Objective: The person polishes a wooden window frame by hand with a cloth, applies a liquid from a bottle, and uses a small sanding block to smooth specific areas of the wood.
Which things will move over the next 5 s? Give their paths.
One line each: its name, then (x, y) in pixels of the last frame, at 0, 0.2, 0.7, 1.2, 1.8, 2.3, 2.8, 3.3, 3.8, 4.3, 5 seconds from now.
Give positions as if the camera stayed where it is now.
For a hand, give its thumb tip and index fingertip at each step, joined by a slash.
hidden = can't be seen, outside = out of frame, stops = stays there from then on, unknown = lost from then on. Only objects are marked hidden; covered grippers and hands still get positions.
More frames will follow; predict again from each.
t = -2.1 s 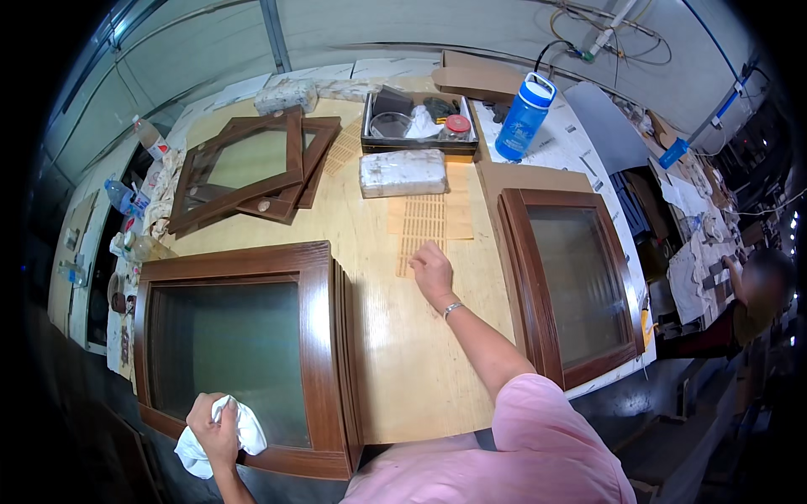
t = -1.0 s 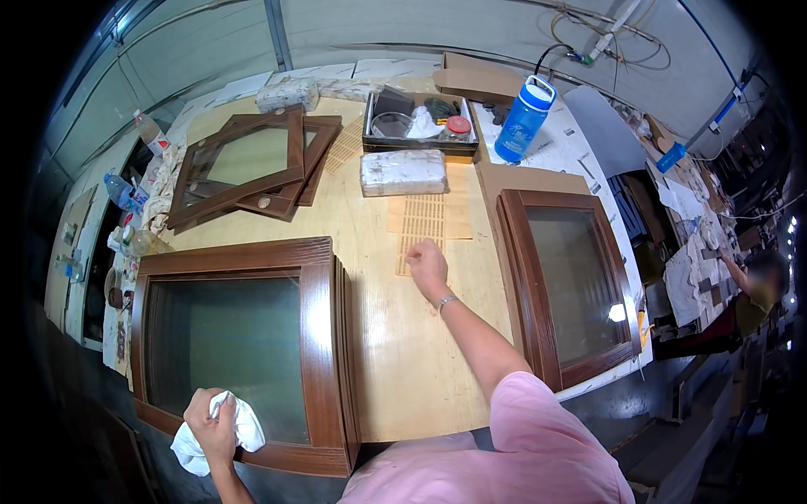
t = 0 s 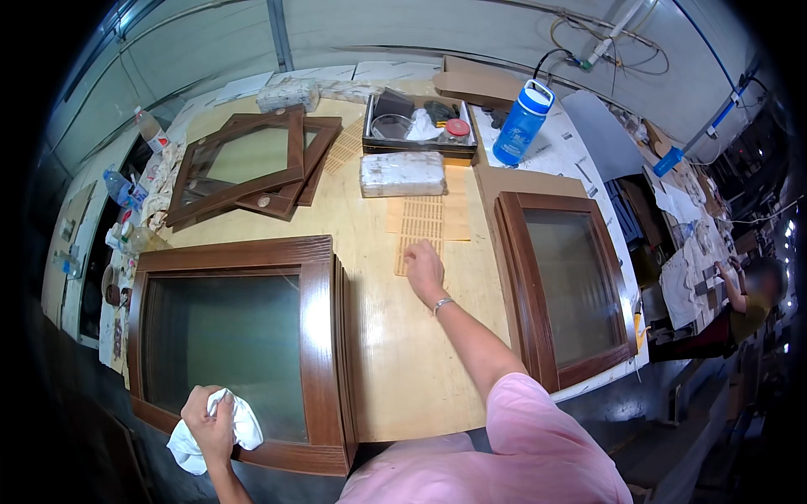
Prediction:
white cloth: (218, 430) (219, 430) (219, 429) (172, 438) (138, 424) (139, 414) (145, 410) (148, 404) (168, 441) (188, 446) (212, 398)
wooden frame with glass pane: (224, 354) (224, 354) (224, 354) (224, 354) (224, 354) (224, 354) (224, 354) (224, 354) (229, 356) (230, 355) (333, 331)
small clear sticker strip: hidden (406, 258) (413, 281) (193, 337) (165, 291) (173, 292) hidden hidden hidden hidden hidden
left hand: (226, 396)/(221, 395) (227, 396)/(222, 395) (231, 396)/(224, 394) (208, 438)/(193, 428) (135, 414)/(132, 405) (143, 406)/(138, 396) (157, 406)/(149, 396) (138, 385)/(139, 381) (171, 445)/(176, 441) (192, 451)/(202, 447) (198, 389)/(214, 383)
right hand: (409, 258)/(408, 258) (410, 257)/(410, 257) (414, 277)/(416, 275) (196, 327)/(197, 318) (167, 286)/(166, 282) (176, 288)/(176, 274) (174, 291)/(175, 280) (236, 326)/(231, 293) (353, 311)/(367, 307) (337, 320)/(346, 305) (467, 359)/(481, 346)

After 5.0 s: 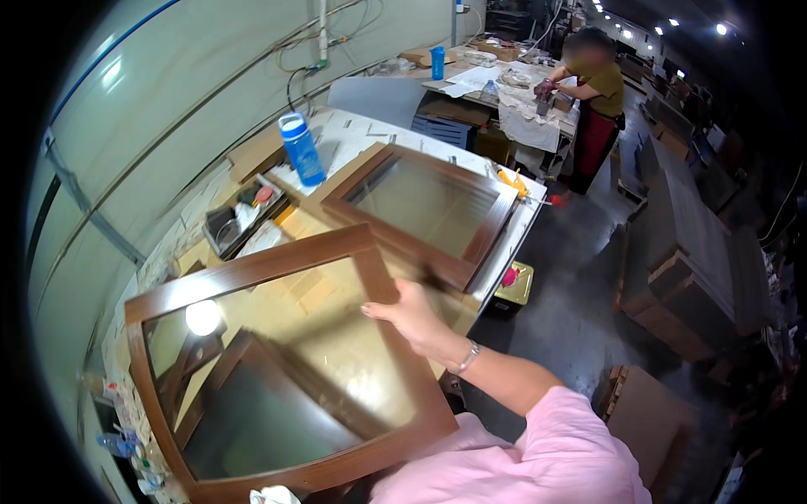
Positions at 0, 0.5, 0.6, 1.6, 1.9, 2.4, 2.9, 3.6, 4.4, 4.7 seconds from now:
white cloth: (274, 496) (344, 287) (349, 279) (252, 407) (236, 476) (161, 455) (211, 391) (286, 466) (302, 481) (300, 482)
wooden frame with glass pane: (280, 368) (414, 213) (415, 213) (417, 222) (427, 217) (426, 202) stops
left hand: (257, 495)/(267, 486) (332, 250)/(339, 251) (338, 241)/(343, 243) (214, 394)/(210, 390) (183, 466)/(183, 461) (164, 465)/(156, 452) (232, 395)/(226, 381) outside outside outside
right hand: (362, 306)/(368, 292) (482, 230)/(493, 228) (481, 228)/(493, 228) (490, 202)/(496, 191) (499, 194)/(505, 181) (349, 334)/(348, 317) (304, 388)/(311, 367) outside/(294, 487) (332, 493)/(304, 492) (334, 493)/(301, 492)

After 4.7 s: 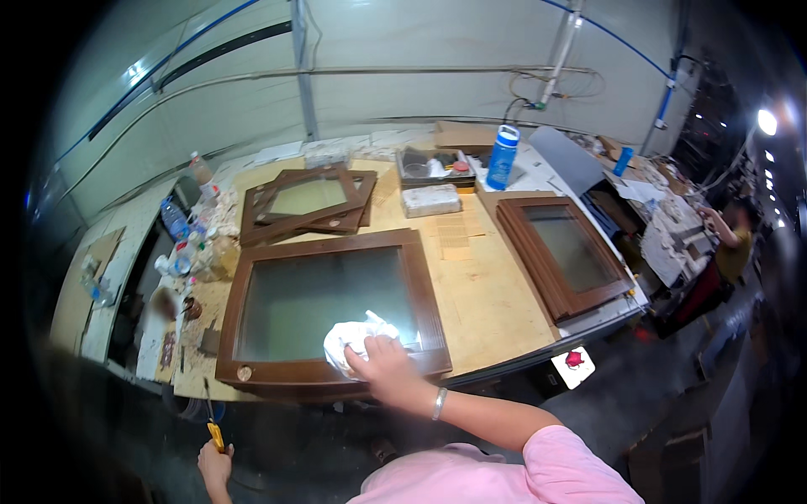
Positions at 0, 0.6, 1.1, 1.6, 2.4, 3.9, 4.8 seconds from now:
white cloth: (357, 341) (360, 340) (360, 340) (445, 326) (462, 330) (463, 322) (461, 304)
yellow-handled heated blade tool: (214, 431) (261, 441) (286, 446) (354, 457) (384, 464) (266, 457) (373, 436)
left hand: (226, 451)/(214, 446) (279, 450)/(258, 430) (302, 457)/(280, 433) (362, 468)/(343, 441) (387, 479)/(369, 453) (289, 463)/(263, 444) (378, 454)/(361, 428)
right hand: (369, 372)/(350, 349) (375, 368)/(354, 351) (377, 364)/(356, 348) (440, 341)/(443, 320) (421, 354)/(414, 347) (428, 353)/(422, 346) (406, 284)/(430, 284)

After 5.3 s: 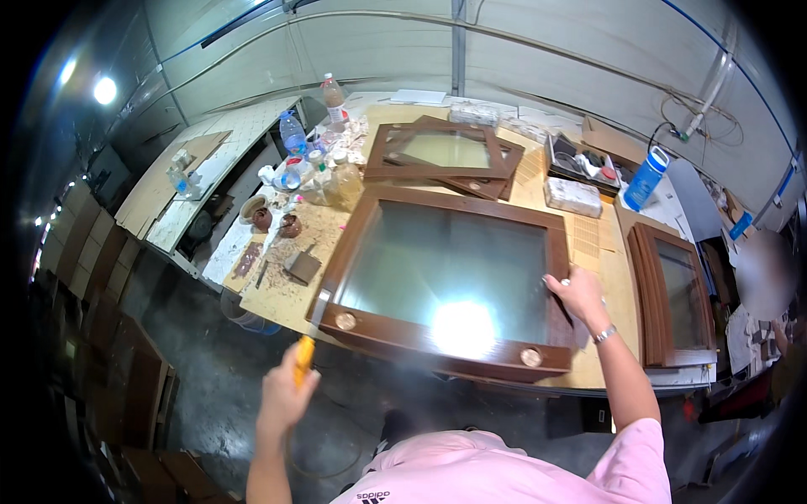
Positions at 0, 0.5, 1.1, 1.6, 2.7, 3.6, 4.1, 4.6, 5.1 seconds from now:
white cloth: (574, 302) (584, 297) (581, 300) hidden hidden hidden hidden (505, 291) (436, 304)
wooden frame with glass pane: (445, 273) (460, 285) (451, 288) (458, 291) (466, 299) (467, 287) (462, 291) (437, 277) (432, 274)
yellow-handled heated blade tool: (304, 353) (328, 241) (342, 250) stops
brown-faced sanding block: (303, 266) (303, 266) (303, 266) (302, 291) (346, 199) (318, 258) (290, 311) (305, 248) (305, 248)
small gray sanding block: hidden (291, 263) (291, 263) (291, 263) (291, 263) (291, 263) (291, 263) (295, 265) (333, 231)
left hand: (316, 376)/(303, 345) (338, 261)/(327, 250) (299, 293)/(311, 268) (314, 295)/(313, 267) (358, 218)/(362, 196) (332, 301)/(335, 268) (302, 343)/(303, 314) (297, 274)/(295, 254) (345, 243)/(343, 223)
right hand: (545, 280)/(567, 285) (564, 289)/(585, 290) (562, 291)/(582, 291) (554, 251)/(576, 261) (560, 252)/(582, 264) (559, 242)/(579, 258) (557, 244)/(577, 259) (488, 287)/(488, 285) (356, 335)/(384, 334)

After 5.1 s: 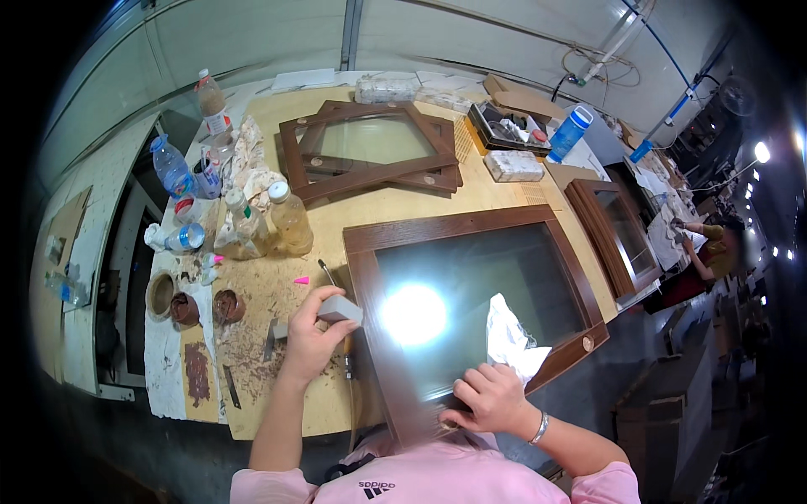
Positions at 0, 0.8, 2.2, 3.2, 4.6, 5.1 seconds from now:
small gray sanding block: (339, 310) (353, 354) (188, 349) (336, 260) (341, 293) (365, 399)
left hand: (349, 313)/(334, 287) (364, 357)/(352, 334) (185, 353)/(188, 349) (333, 262)/(321, 243) (339, 310)/(335, 283) (362, 403)/(358, 377)

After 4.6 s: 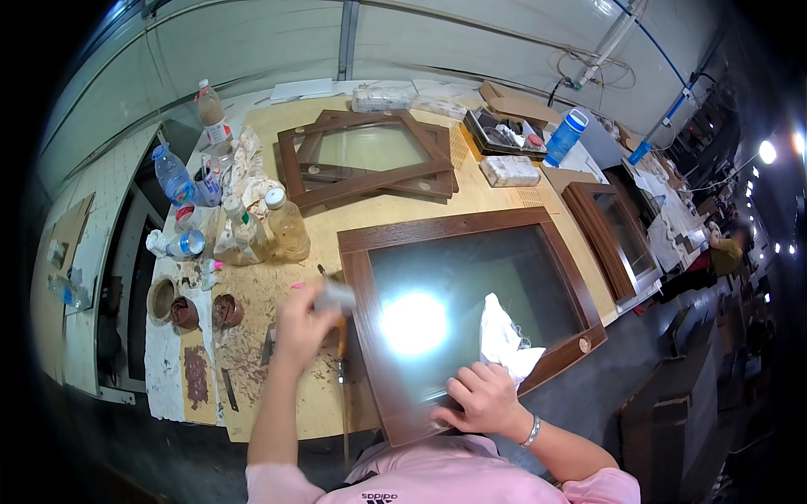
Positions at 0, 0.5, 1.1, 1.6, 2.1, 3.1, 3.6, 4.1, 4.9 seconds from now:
white cloth: (506, 340) (507, 341) (498, 342) (555, 323) (553, 319) (554, 320) (577, 345) (497, 435) (539, 405)
wooden frame with glass pane: (469, 309) (470, 314) (478, 318) (475, 315) (479, 309) (486, 308) (491, 318) (485, 311) (469, 311)
small gray sanding block: (334, 297) (358, 402) (353, 432) (487, 431) (391, 463) (384, 322) (272, 312) (282, 359) (290, 358)
left hand: (333, 314)/(329, 287) (356, 406)/(351, 380) (351, 447)/(338, 427) (457, 434)/(462, 422) (385, 455)/(378, 449) (378, 332)/(376, 311) (269, 319)/(265, 296) (278, 374)/(263, 349) (287, 382)/(287, 357)
right hand: (434, 410)/(460, 395) (435, 407)/(464, 391) (425, 403)/(445, 389) (496, 343)/(505, 341) (493, 345)/(503, 341) (497, 350)/(508, 347) (526, 371)/(536, 381) (500, 384)/(490, 402) (562, 356)/(557, 370)

